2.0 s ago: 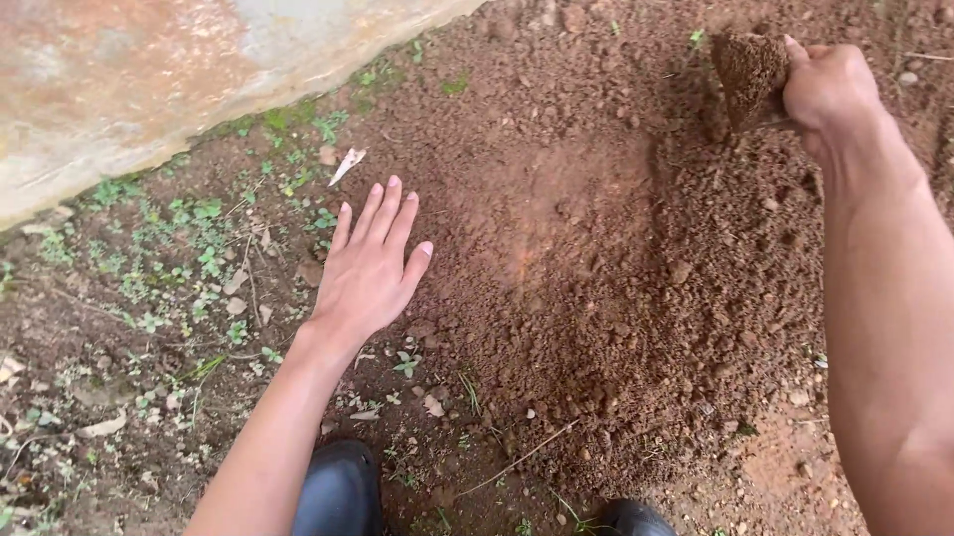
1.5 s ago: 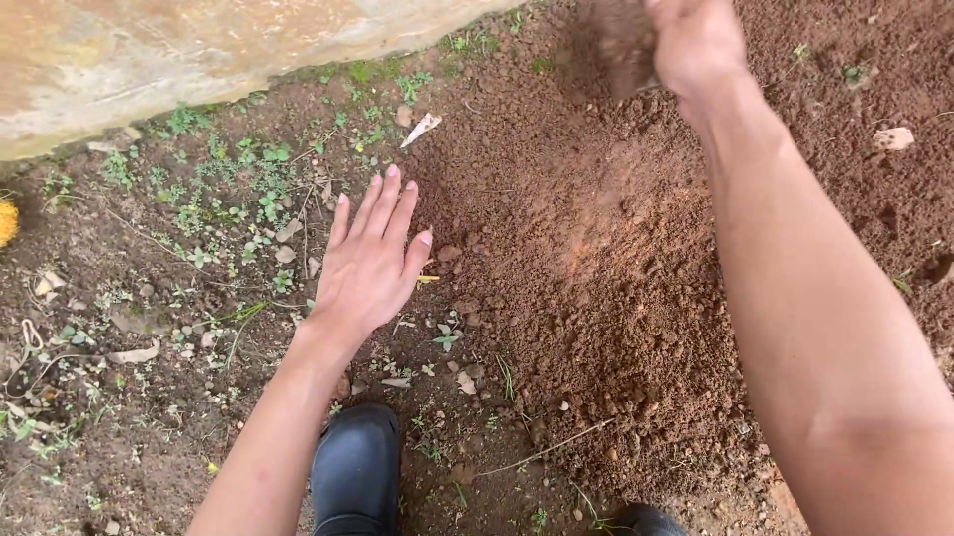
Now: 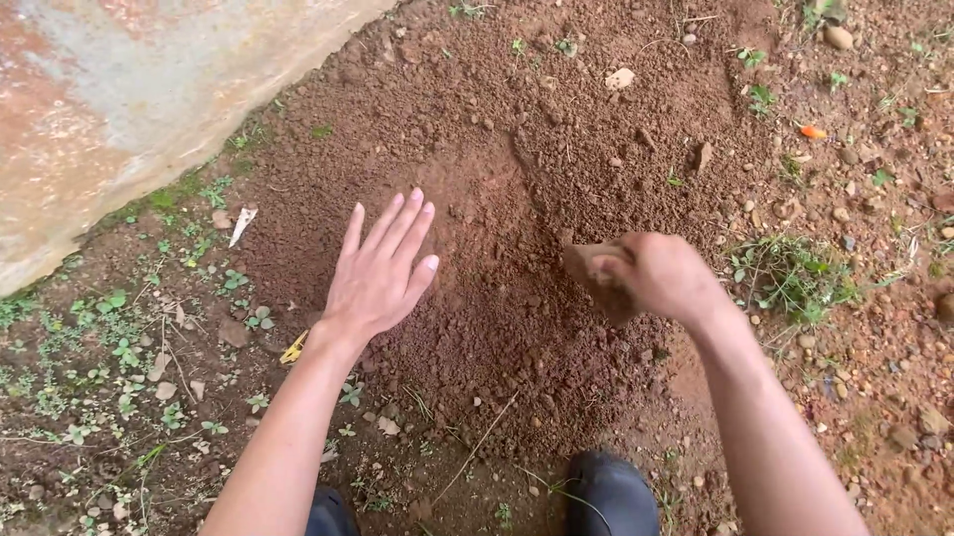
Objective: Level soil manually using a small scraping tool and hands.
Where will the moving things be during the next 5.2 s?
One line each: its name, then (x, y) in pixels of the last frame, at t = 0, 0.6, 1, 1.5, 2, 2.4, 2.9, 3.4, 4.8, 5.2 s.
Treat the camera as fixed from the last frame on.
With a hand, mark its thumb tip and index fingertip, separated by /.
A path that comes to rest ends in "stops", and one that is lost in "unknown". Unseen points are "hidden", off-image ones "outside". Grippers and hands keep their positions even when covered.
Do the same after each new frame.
flat tan tile shard scraper: (599, 277) (557, 186) (432, 170) (438, 280) (487, 169) (457, 160) (447, 228) (458, 176) (653, 252) (705, 145)
left hand: (435, 255)/(431, 207) (389, 269)/(383, 223) (376, 288)/(372, 243) (394, 261)/(391, 213) (383, 278)/(378, 233) (399, 269)/(392, 228) (407, 253)/(403, 204) (389, 272)/(387, 224) (470, 264)/(482, 223) (351, 264)/(381, 225)
right hand: (600, 264)/(613, 270) (567, 189)/(584, 181) (443, 166)/(456, 161) (455, 275)/(456, 268) (501, 178)/(509, 174) (458, 143)/(486, 161) (453, 232)/(480, 232) (479, 184)/(486, 179) (679, 233)/(660, 229) (725, 120)/(719, 131)

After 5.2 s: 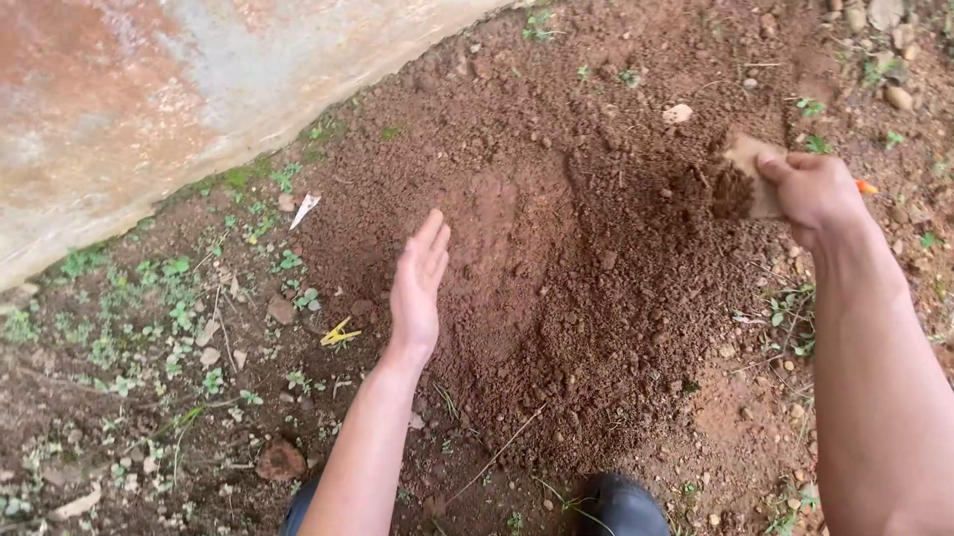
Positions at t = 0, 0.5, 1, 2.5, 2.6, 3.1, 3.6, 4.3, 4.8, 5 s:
flat tan tile shard scraper: (750, 179) (449, 95) (551, 219) hidden hidden (475, 282) (490, 253) (514, 205) (496, 201) (498, 205)
left hand: (409, 244)/(436, 214) (298, 270)/(333, 232) (363, 259)/(392, 232) (425, 256)/(410, 217) (425, 253)/(413, 217) (433, 262)/(422, 220) (424, 265)/(413, 227) (450, 268)/(444, 230) (453, 260)/(445, 222) (455, 256)/(447, 217)
right hand: (772, 157)/(764, 167) (469, 84)/(465, 84) (558, 214)/(561, 225) (485, 177)/(504, 179) (476, 194)/(491, 193) (496, 281)/(514, 282) (493, 203)/(511, 204) (525, 213)/(515, 213) (487, 178)/(520, 184) (506, 177)/(520, 188)

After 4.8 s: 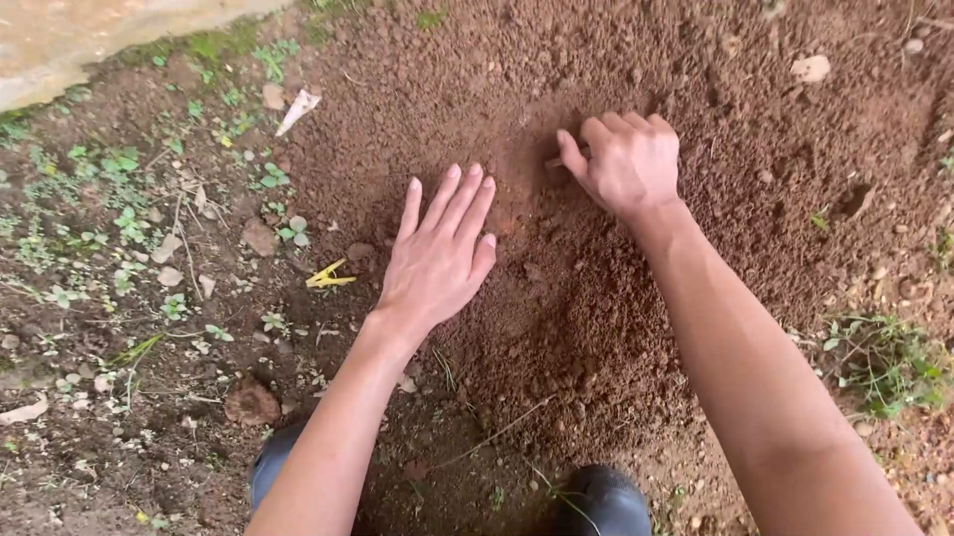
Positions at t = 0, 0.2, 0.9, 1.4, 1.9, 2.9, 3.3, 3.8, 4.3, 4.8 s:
flat tan tile shard scraper: (558, 162) (556, 165) (565, 251) (571, 188) (619, 162) (615, 155) (560, 233) (570, 178) (517, 207) (559, 148)
left hand: (491, 237)/(489, 182) (495, 232)/(493, 177) (500, 256)/(503, 199) (484, 252)/(483, 199) (477, 259)/(478, 207) (482, 252)/(489, 200) (490, 241)/(501, 186) (467, 275)/(478, 218) (458, 269)/(466, 210) (453, 269)/(459, 213)
right hand: (555, 131)/(592, 145) (577, 132)/(590, 148) (575, 257)/(583, 256) (585, 196)/(603, 195) (632, 152)/(648, 184) (642, 165)/(643, 170) (585, 244)/(588, 243) (601, 195)/(600, 195) (546, 213)/(557, 212) (578, 153)/(596, 156)

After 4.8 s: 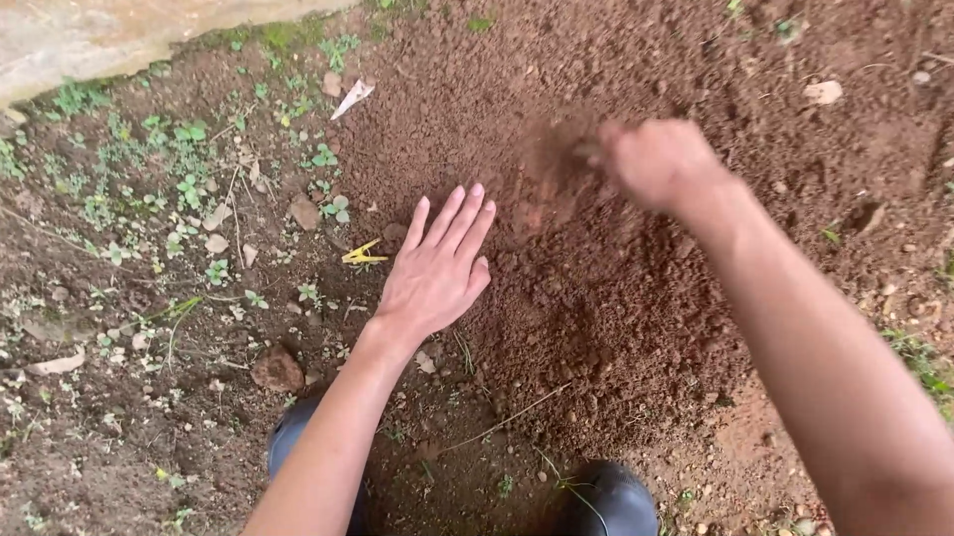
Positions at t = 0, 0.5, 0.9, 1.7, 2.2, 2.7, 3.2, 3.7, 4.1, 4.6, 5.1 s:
flat tan tile shard scraper: (590, 152) (570, 177) (548, 256) (542, 166) (535, 249) (543, 130) (514, 273) (698, 348) (737, 362) stops
left hand: (479, 259)/(489, 205) (501, 247)/(513, 191) (492, 248)/(505, 195) (476, 238)/(486, 183) (485, 241)/(497, 183) (464, 244)/(465, 186) (491, 243)/(501, 186) (548, 288)/(556, 248) (580, 304)/(580, 271) (606, 354)/(619, 324) (763, 360)/(754, 322)
right hand: (608, 157)/(625, 162) (584, 183)/(601, 171) (569, 269)/(594, 269) (552, 171)/(590, 168) (532, 254)/(572, 264) (540, 129)/(589, 111) (516, 268)/(535, 257) (695, 324)/(711, 336) (631, 342)/(634, 314) (630, 367)/(619, 329) (785, 376)/(757, 344)

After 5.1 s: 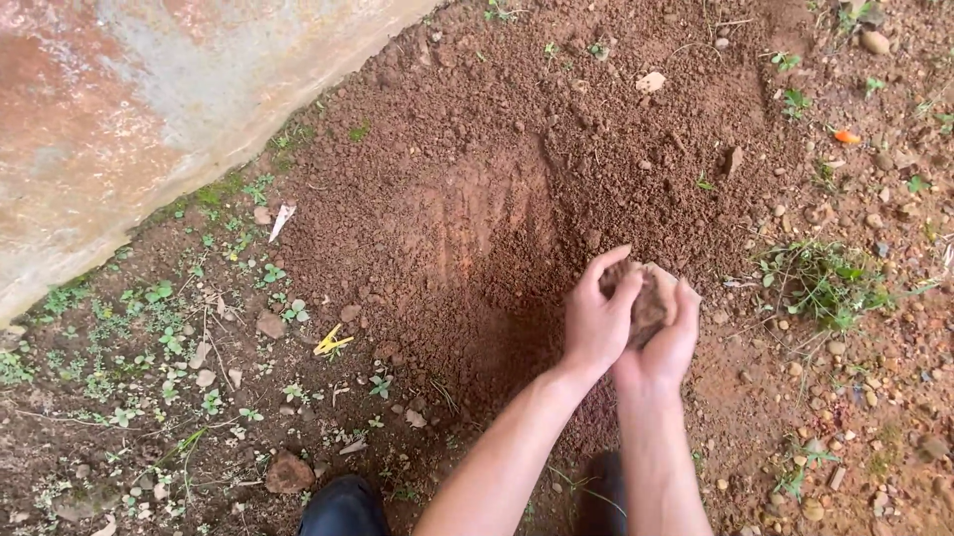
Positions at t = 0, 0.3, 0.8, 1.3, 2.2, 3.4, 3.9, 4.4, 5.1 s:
flat tan tile shard scraper: (662, 286) (662, 286) (662, 286) (662, 286) (662, 286) (635, 286) (540, 215) (436, 174) (478, 221)
left hand: (643, 277)/(632, 251) (709, 168)/(668, 152) (529, 8)/(507, 9) (363, 72)/(366, 83) (392, 290)/(401, 282) (441, 287)/(444, 255) (424, 278)/(425, 247) (417, 251)/(422, 215) (412, 254)/(427, 218)
right hand: (683, 286)/(657, 271) (724, 190)/(713, 190) (575, 22)/outside (430, 24)/(426, 28) (642, 205)/(656, 205) (651, 300)/(672, 282) (543, 224)/(554, 207) (461, 185)/(488, 187) (503, 223)/(506, 217)

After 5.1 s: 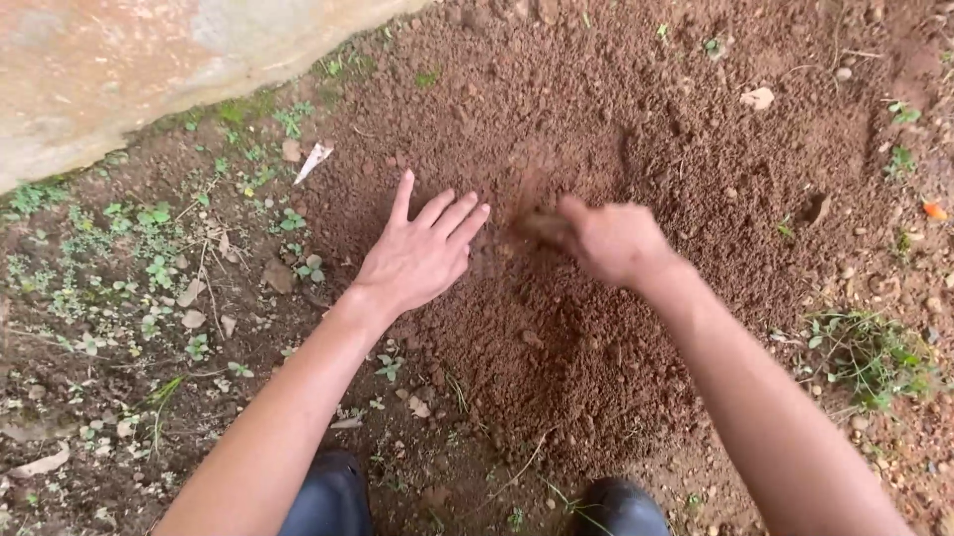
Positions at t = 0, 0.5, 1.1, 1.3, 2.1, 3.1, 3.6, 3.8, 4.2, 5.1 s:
flat tan tile shard scraper: (546, 228) (508, 290) (520, 298) (529, 245) (540, 191) (543, 300) (554, 268) (549, 321) (593, 275) (495, 255)
left hand: (458, 245)/(481, 206) (457, 246)/(479, 205) (463, 251)/(491, 211) (461, 251)/(489, 211) (478, 267)/(486, 222) (483, 271)/(501, 223) (484, 265)/(500, 221) (485, 269)/(502, 224) (468, 289)/(483, 241) (439, 262)/(449, 218)
right hand: (566, 232)/(569, 225) (534, 293)/(517, 283) (545, 290)/(519, 287) (555, 247)/(531, 249) (579, 200)/(545, 184) (562, 308)/(547, 307) (577, 265)/(554, 270) (576, 326)/(571, 328) (624, 306)/(619, 300) (517, 253)/(499, 246)

